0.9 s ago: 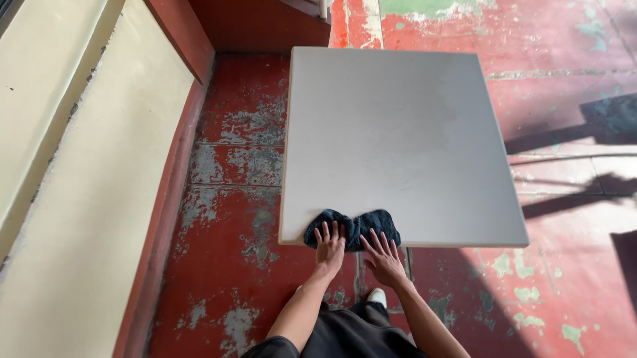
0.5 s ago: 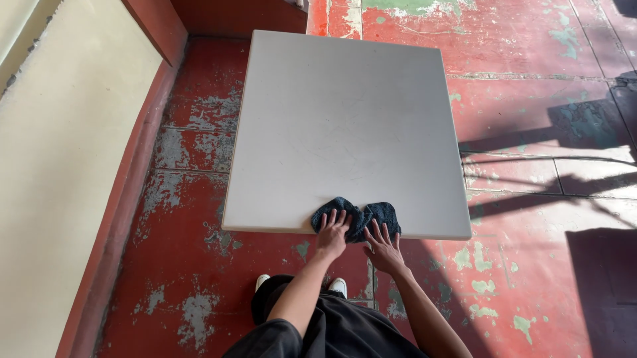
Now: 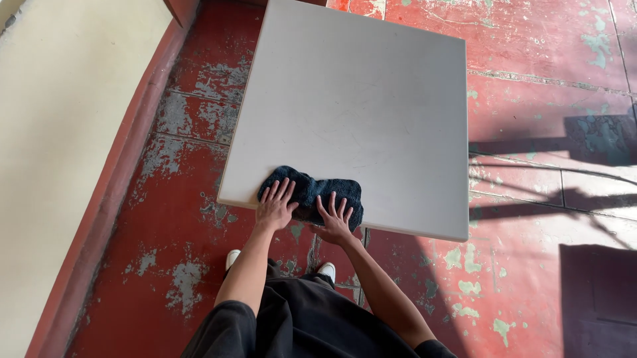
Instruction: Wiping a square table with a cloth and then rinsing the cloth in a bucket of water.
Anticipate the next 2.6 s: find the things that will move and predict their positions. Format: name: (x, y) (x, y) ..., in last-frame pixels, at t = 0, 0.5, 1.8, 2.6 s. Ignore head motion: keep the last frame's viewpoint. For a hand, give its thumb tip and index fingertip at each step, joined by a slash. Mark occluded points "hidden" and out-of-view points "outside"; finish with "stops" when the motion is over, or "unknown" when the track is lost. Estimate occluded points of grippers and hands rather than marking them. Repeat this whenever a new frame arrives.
dark blue cloth: (311, 197) (298, 191) stops
left hand: (297, 204)/(294, 183) (241, 203)/(248, 184) (32, 40)/(42, 45) outside
right hand: (309, 229)/(318, 198) (258, 209)/(276, 189) (82, 30)/(81, 26) outside

